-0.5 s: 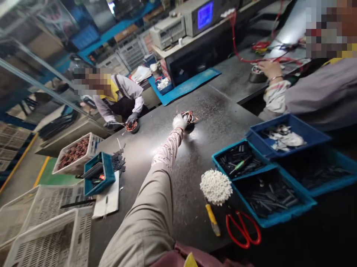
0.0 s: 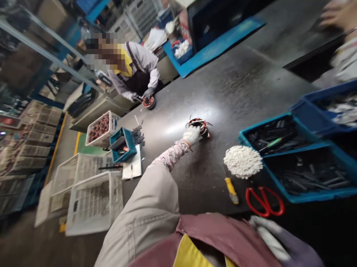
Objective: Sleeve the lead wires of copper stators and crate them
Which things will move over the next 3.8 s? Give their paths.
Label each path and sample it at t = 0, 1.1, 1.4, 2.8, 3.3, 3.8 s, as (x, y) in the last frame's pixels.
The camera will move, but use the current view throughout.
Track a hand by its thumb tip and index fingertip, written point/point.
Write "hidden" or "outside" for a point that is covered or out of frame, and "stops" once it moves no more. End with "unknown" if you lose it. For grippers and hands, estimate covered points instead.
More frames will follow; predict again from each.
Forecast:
copper-wound stator: (197, 129) (183, 192) (183, 194) (185, 197) (183, 193) (190, 186)
left hand: (202, 138)/(201, 128) (189, 206)/(192, 194) (189, 205)/(191, 195) (192, 206)/(193, 187) (191, 201)/(190, 182) (196, 192)/(194, 175)
right hand: (253, 233)/(246, 218) (201, 195)/(204, 194) (201, 198)/(200, 191) (198, 189)/(199, 195) (193, 191)/(197, 192) (300, 155)/(296, 149)

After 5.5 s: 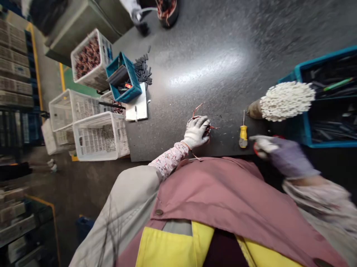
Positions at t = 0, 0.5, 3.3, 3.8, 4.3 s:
left hand: (207, 137)/(209, 122) (208, 138)/(212, 124) (193, 135)/(197, 133) (195, 139)/(197, 134) (205, 143)/(205, 144)

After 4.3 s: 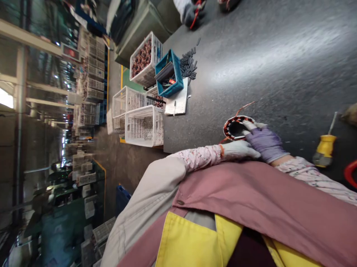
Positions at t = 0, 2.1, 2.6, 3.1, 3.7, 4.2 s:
copper-wound stator: hidden (244, 123) (237, 124) (231, 127) stops
green-handled tool: hidden outside hidden hidden (234, 151) (301, 111)
left hand: (251, 148)/(250, 149) (292, 147)/(285, 141) (250, 131)/(243, 128) (241, 130)/(242, 124) (229, 161)/(242, 151) (197, 143)/(205, 143)

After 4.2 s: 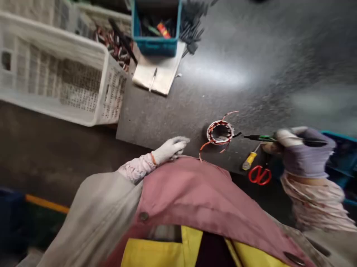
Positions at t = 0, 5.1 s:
copper-wound stator: (220, 133) (227, 147)
black insulating sleeve: (237, 135) (254, 152)
left hand: (187, 145)/(188, 144) (195, 155)/(197, 151)
right hand: (266, 129)/(272, 132) (219, 149)/(214, 144)

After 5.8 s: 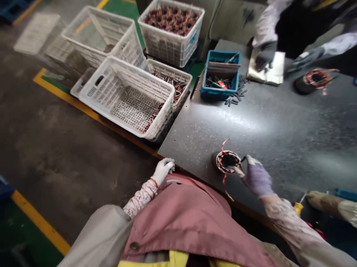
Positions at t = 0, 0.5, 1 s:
copper-wound stator: (228, 162) (193, 154) (153, 144)
left hand: (174, 164)/(175, 163) (159, 173)/(161, 170) (137, 144)/(139, 144)

